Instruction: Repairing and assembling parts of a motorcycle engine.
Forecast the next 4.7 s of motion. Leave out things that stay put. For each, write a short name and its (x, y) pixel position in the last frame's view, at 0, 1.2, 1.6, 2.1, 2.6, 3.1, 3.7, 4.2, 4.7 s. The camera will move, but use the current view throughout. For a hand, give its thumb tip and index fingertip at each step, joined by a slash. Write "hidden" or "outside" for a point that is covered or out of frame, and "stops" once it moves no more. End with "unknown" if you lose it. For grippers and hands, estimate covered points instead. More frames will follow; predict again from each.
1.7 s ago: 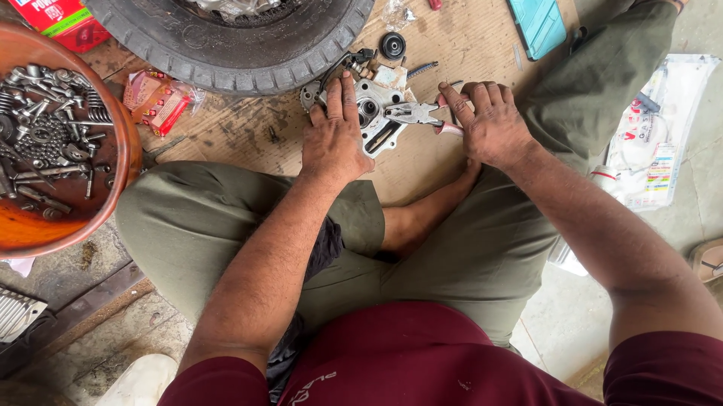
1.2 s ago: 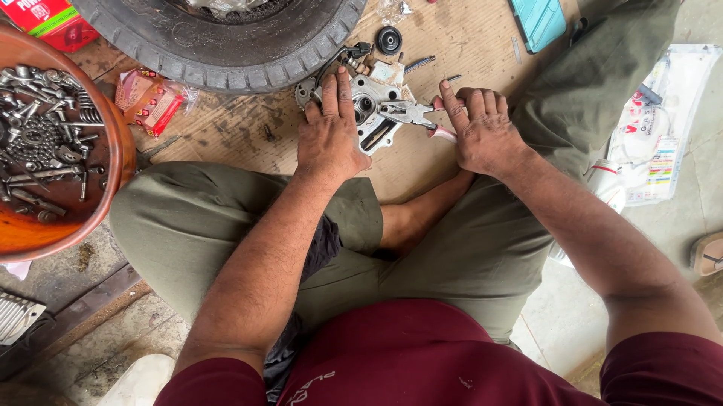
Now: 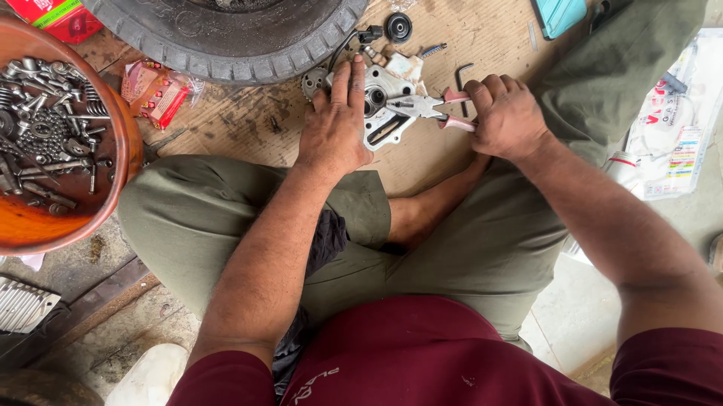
pink-handled pliers: (432, 108) (439, 122) (432, 110) (446, 125) (449, 128) (446, 107) (449, 114) (542, 59) (490, 96)
silver cylinder head: (378, 103) (389, 115) (382, 105) (397, 118) (400, 118) (392, 98) (394, 104) (386, 105) (384, 100)
left hand: (365, 159)/(356, 59) (360, 167)/(374, 70) (377, 160)/(345, 68) (354, 156)/(385, 68) (355, 166)/(399, 74) (367, 162)/(381, 61) (369, 161)/(385, 65) (371, 160)/(372, 70) (365, 163)/(372, 62)
right hand: (477, 124)/(470, 85) (477, 133)/(475, 95) (473, 133)/(472, 95) (492, 113)/(486, 78) (482, 126)/(487, 89) (484, 136)/(487, 89) (491, 132)/(487, 87) (535, 92)/(546, 59) (512, 145)/(500, 123)

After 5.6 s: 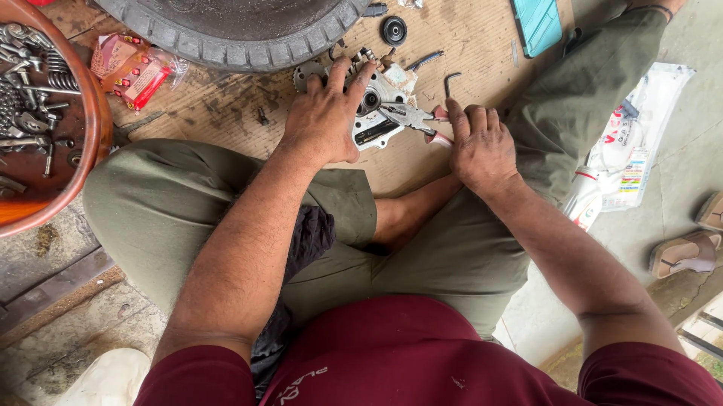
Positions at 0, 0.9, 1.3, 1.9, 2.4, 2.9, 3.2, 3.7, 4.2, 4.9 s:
pink-handled pliers: (423, 120) (452, 140) (449, 127) (452, 137) (451, 139) (451, 136) (453, 109) (454, 117) (479, 106) (446, 111)
silver cylinder head: (374, 104) (406, 131) (397, 116) (402, 124) (402, 128) (403, 127) (398, 102) (398, 107) (394, 115) (386, 112)
left hand: (346, 163)/(368, 65) (355, 167)/(409, 92) (371, 174)/(385, 74) (362, 175)/(403, 83) (361, 176)/(403, 88) (360, 165)/(406, 88) (389, 166)/(377, 66) (383, 168)/(383, 70) (374, 174)/(380, 74) (364, 169)/(381, 73)
right hand: (463, 134)/(453, 98) (498, 128)/(505, 99) (489, 131)/(502, 105) (497, 129)/(506, 102) (495, 128)/(504, 101) (498, 125)/(502, 94) (496, 117)/(505, 95) (493, 125)/(505, 102) (497, 144)/(491, 95) (494, 129)/(477, 73)

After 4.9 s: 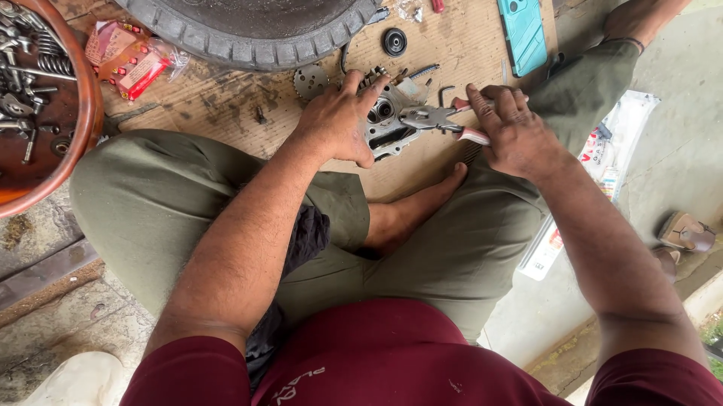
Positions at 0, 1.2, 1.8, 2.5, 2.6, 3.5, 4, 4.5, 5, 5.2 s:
pink-handled pliers: (442, 118) (445, 126) (446, 144) (524, 100) (504, 120) (429, 155) (473, 155) (493, 146) (512, 140) (501, 137)
silver cylinder head: (385, 115) (395, 114) (403, 132) (382, 111) (384, 116) (390, 114) stops
small metal dowel pin: hidden hidden hidden (489, 67) (475, 83) (407, 107) hidden hidden hidden hidden
left hand: (359, 169)/(382, 77) (376, 171)/(384, 75) (353, 162)/(412, 91) (354, 167)/(375, 75) (357, 171)/(378, 77) (413, 117)/(410, 107) (244, 55)/(260, 42) outside (380, 167)/(388, 93) (372, 183)/(382, 107)
right hand: (485, 139)/(474, 84) (478, 146)/(487, 114) (484, 140)/(490, 111) (533, 143)/(538, 105) (507, 177)/(499, 141) (419, 202)/(416, 172) (451, 201)/(431, 167) (463, 193)/(443, 153) (475, 166)/(462, 140) (466, 164)/(455, 141)

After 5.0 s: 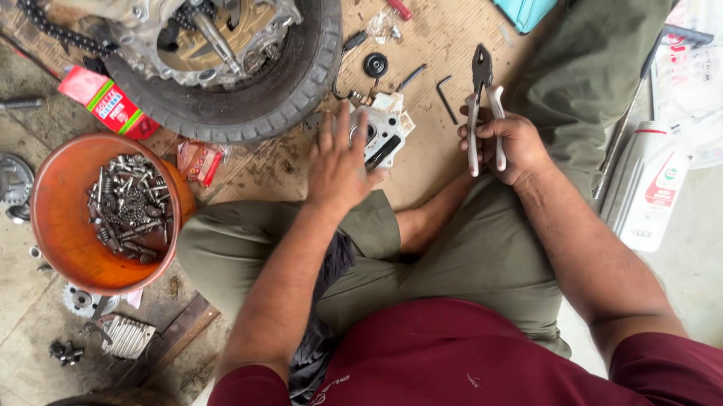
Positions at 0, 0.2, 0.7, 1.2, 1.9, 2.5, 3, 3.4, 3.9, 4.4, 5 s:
pink-handled pliers: (483, 96) (476, 98) (482, 93) (478, 68) (456, 54) (455, 67) stops
dark cloth rag: (331, 273) (331, 273) (331, 273) (331, 273) (331, 273) (331, 273) (331, 273) (331, 273) (310, 256) (290, 290) (353, 290)
engine valve: hidden hidden hidden hidden hidden outside (436, 6) (428, 61) (418, 126) (435, 140) (384, 215)
left hand: (384, 175)/(360, 113) (388, 190)/(365, 125) (408, 187)/(386, 137) (387, 159)/(375, 136) (382, 173)/(335, 110) (386, 173)/(345, 108) (368, 161)/(327, 105) (309, 235)/(273, 200) (312, 274)/(301, 256) (262, 232)/(269, 224) (363, 221)/(364, 214)
right hand: (483, 131)/(465, 110) (477, 132)/(461, 114) (479, 125)/(468, 109) (472, 102)/(471, 90) (449, 79)/(478, 57) (465, 19)/(471, 1) outside outside (420, 146)/(421, 144) (450, 153)/(441, 138) (392, 218)/(382, 197)

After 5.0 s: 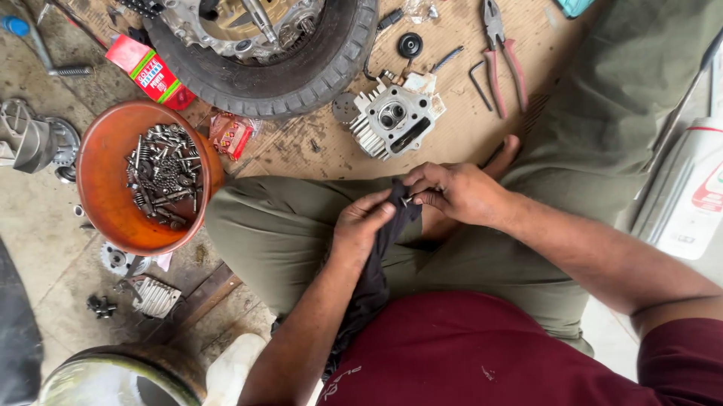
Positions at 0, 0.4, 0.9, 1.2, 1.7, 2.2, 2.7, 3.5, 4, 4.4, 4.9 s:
dark cloth rag: (373, 271) (372, 272) (371, 273) (372, 273) (371, 274) (376, 271) (377, 258) (386, 250) (385, 260) (379, 276) (377, 289)
engine valve: (408, 200) (408, 204) (412, 201) (410, 198) (411, 198) (411, 204) (435, 163) (403, 200) (395, 195) (389, 191) (418, 199)
left hand: (387, 205)/(390, 198) (397, 214)/(397, 203) (398, 212)/(399, 201) (397, 207)/(397, 197) (397, 209)/(399, 198) (396, 210)/(397, 201) (377, 203)/(380, 200) (377, 208)/(388, 205) (387, 205)/(389, 191) (379, 204)/(379, 191) (403, 209)/(400, 209)
right hand: (416, 203)/(407, 181) (435, 204)/(413, 200) (424, 203)/(425, 195) (426, 203)/(415, 191) (426, 199)/(427, 189) (427, 206)/(426, 194) (440, 177)/(432, 183) (405, 213)/(404, 223) (400, 220)/(400, 218) (430, 204)/(408, 198) (417, 219)/(404, 198)

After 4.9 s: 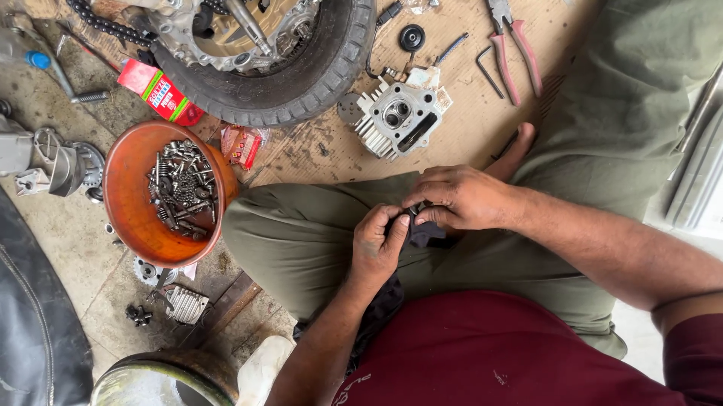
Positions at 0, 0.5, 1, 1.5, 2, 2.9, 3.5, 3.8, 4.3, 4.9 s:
dark cloth rag: (386, 295) (386, 287) (378, 280) (376, 280) (366, 280) (371, 287) stops
engine valve: (411, 211) (445, 178) (552, 79) (516, 58) (505, 68) stops
engine valve: (504, 148) (504, 148) (504, 148) (504, 148) (494, 161) (387, 209) (392, 209) stops
left hand: (407, 216)/(405, 215) (389, 219)/(390, 218) (369, 215)/(373, 208) (365, 212)/(369, 206) (352, 205)/(358, 199) (375, 213)/(380, 203) (375, 210)/(381, 210) stops
right hand: (421, 226)/(407, 205) (458, 170)/(445, 156) (533, 64)/(527, 54) (510, 49)/(511, 41) (503, 144)/(506, 146) (403, 211)/(400, 202) (418, 208)/(413, 197) stops

